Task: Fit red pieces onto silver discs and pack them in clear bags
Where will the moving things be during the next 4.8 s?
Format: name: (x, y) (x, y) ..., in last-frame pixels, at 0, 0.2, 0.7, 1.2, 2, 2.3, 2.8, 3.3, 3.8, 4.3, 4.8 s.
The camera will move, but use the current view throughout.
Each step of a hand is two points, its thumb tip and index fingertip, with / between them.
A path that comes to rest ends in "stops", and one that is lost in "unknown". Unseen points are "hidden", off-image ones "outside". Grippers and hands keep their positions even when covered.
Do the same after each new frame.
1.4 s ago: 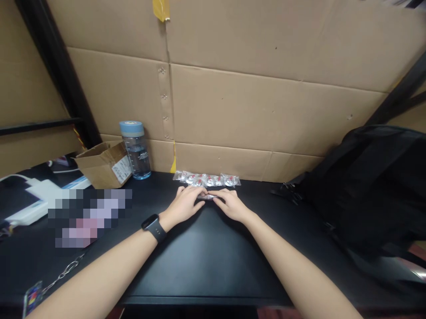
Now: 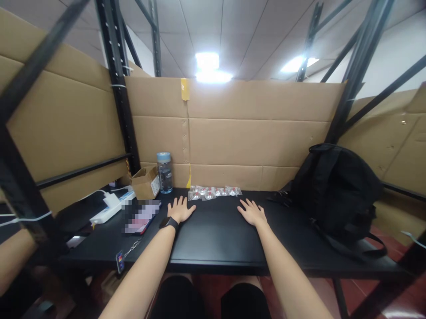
small clear plastic bag: hidden hidden hidden hidden (213, 200) (219, 187) (246, 194) stops
left hand: (195, 206)/(187, 199) (195, 205)/(187, 198) (195, 203)/(193, 191) (197, 199)/(196, 195) (212, 200)/(212, 193) (211, 206)/(213, 196) (207, 202)/(211, 194) (203, 196)/(205, 195) (214, 194)/(212, 193) (217, 202)/(210, 187) (214, 204)/(215, 198)
right hand: (239, 208)/(241, 202) (240, 207)/(241, 201) (243, 200)/(248, 196) (247, 191)/(251, 188) (217, 195)/(217, 197) (226, 186)/(226, 187) (254, 193)/(255, 187) (226, 195)/(224, 193) (215, 197)/(216, 196) (221, 190)/(225, 192) (221, 192)/(224, 193)

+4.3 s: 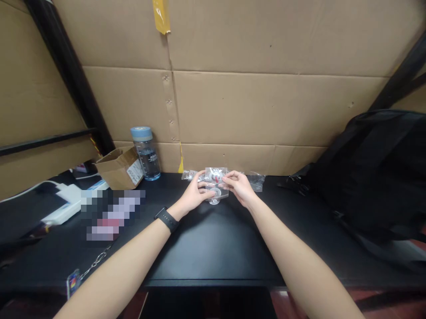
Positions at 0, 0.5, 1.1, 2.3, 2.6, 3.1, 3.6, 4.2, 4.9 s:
small clear plastic bag: (215, 180) (218, 181) (218, 180) (256, 179) (259, 176) stops
small clear plastic bag: hidden hidden hidden hidden hidden (232, 179) (233, 178) (217, 186) (216, 187)
silver disc with red piece: hidden hidden hidden hidden hidden hidden hidden (217, 186) (214, 196)
left hand: (216, 193)/(207, 173) (212, 194)/(214, 186) (212, 187)/(213, 180) (208, 191)/(210, 188) (209, 191)/(211, 189) (212, 193)/(213, 192) (212, 192)/(214, 191) (215, 191)/(214, 180) (216, 196)/(216, 190)
right hand: (222, 178)/(226, 179) (222, 179)/(226, 181) (221, 184)/(227, 176) (247, 189)/(249, 186) (251, 184)/(252, 183) (237, 185)/(234, 176) (237, 179)/(234, 178) (218, 184)/(219, 186) (221, 178)/(218, 179)

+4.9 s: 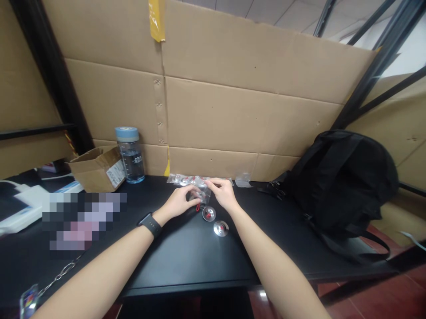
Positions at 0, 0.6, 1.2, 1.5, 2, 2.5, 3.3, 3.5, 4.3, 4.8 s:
small clear plastic bag: (202, 191) (202, 185) (242, 178) (241, 180) (242, 180) (240, 180) stops
silver disc with red piece: (199, 199) (193, 212) stops
left hand: (201, 200)/(201, 193) (195, 187)/(196, 188) (192, 192)/(195, 189) (193, 192)/(196, 190) (195, 194)/(197, 194) (195, 195)/(198, 196) (196, 194)/(199, 195) (196, 196)/(200, 196) stops
right hand: (206, 182)/(204, 183) (210, 184)/(213, 176) (250, 182)/(248, 179) (241, 187)/(244, 179) (237, 186)/(237, 181) (236, 185)/(238, 179) (237, 182)/(236, 178) stops

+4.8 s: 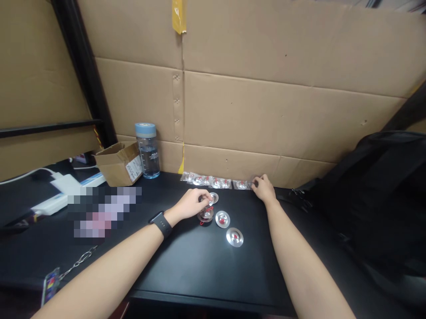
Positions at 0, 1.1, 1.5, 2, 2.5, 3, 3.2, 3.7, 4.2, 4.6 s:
small clear plastic bag: (241, 184) (241, 186) (214, 190) (214, 197) (211, 195) (211, 180) (211, 181) (213, 186) (213, 194) (211, 183)
silver disc with red piece: (241, 184) (241, 186) (215, 188) (214, 196) (211, 200) stops
left hand: (208, 201)/(212, 202) (205, 195)/(210, 196) (210, 190)/(211, 184) (209, 205)/(213, 184) (207, 194)/(211, 181) (204, 184)/(203, 175) (206, 185)/(202, 174) (207, 188)/(203, 179) (210, 194)/(214, 189) (207, 189)/(206, 173)
right hand: (254, 184)/(254, 183) (244, 189)/(239, 186) (218, 196)/(224, 190) (217, 189)/(221, 192) (218, 186)/(219, 189) (220, 187)/(225, 179) (220, 186)/(225, 179) (222, 187)/(226, 179) (220, 193)/(216, 185) (223, 194)/(216, 182)

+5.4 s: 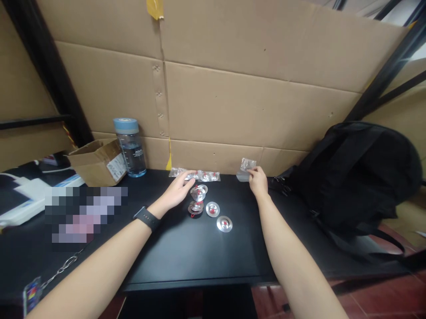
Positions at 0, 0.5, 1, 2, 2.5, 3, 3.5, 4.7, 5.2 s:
small clear plastic bag: (248, 167) (244, 175) (245, 174) (245, 174) (245, 174) (245, 174) (245, 174) (245, 174) hidden
small clear plastic bag: (212, 176) (212, 176) (209, 176) (205, 192) (205, 194) (203, 189) (205, 186) (205, 178) (206, 183)
silver disc with red piece: (212, 176) (212, 176) (209, 177) (205, 187) (204, 190) (201, 193) (204, 201) stops
left hand: (195, 179)/(197, 173) (195, 179)/(200, 175) (195, 179)/(199, 177) (202, 197)/(202, 187) (201, 189)/(201, 191) (199, 183)/(203, 184) (200, 186)/(200, 187) (200, 181)/(200, 182) (202, 186)/(201, 188)
right hand: (252, 174)/(247, 171) (243, 181)/(242, 176) (216, 185)/(212, 173) (208, 178)/(205, 181) (206, 180)/(202, 182) (209, 177)/(203, 178) (210, 175)/(205, 173) (209, 180)/(200, 179) (223, 169)/(220, 161)

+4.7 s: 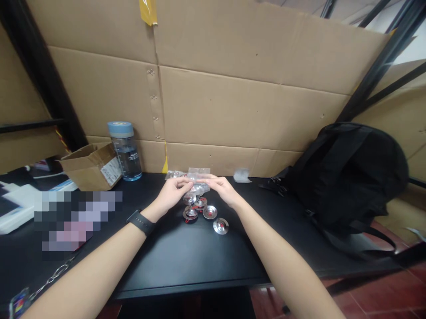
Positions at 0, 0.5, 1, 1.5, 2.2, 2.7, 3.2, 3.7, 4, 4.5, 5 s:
small clear plastic bag: (199, 180) (201, 185) (221, 174) (241, 177) stops
small clear plastic bag: hidden hidden (204, 180) (204, 180) (204, 181) (217, 182) (205, 186) (199, 186) (198, 182) (198, 188) (196, 190)
silver disc with red piece: hidden hidden (204, 180) (204, 180) (204, 181) (218, 182) (204, 202) (211, 205) stops
left hand: (196, 184)/(196, 184) (198, 189)/(197, 190) (194, 180)/(196, 183) (195, 186)/(197, 187) (194, 188)/(196, 189) (192, 187)/(195, 189) (200, 193)/(200, 195) (196, 183)/(194, 182) (194, 182)/(191, 181) (195, 185)/(191, 178) (198, 192)/(201, 183)
right hand: (205, 182)/(196, 181) (219, 171)/(216, 163) (223, 178)/(219, 178) (238, 184)/(239, 178) (212, 185)/(208, 175) (222, 179)/(217, 176) (210, 176)/(210, 176) (203, 182)/(210, 168) (211, 177)/(214, 171) (202, 187)/(206, 174) (203, 186)/(203, 168)

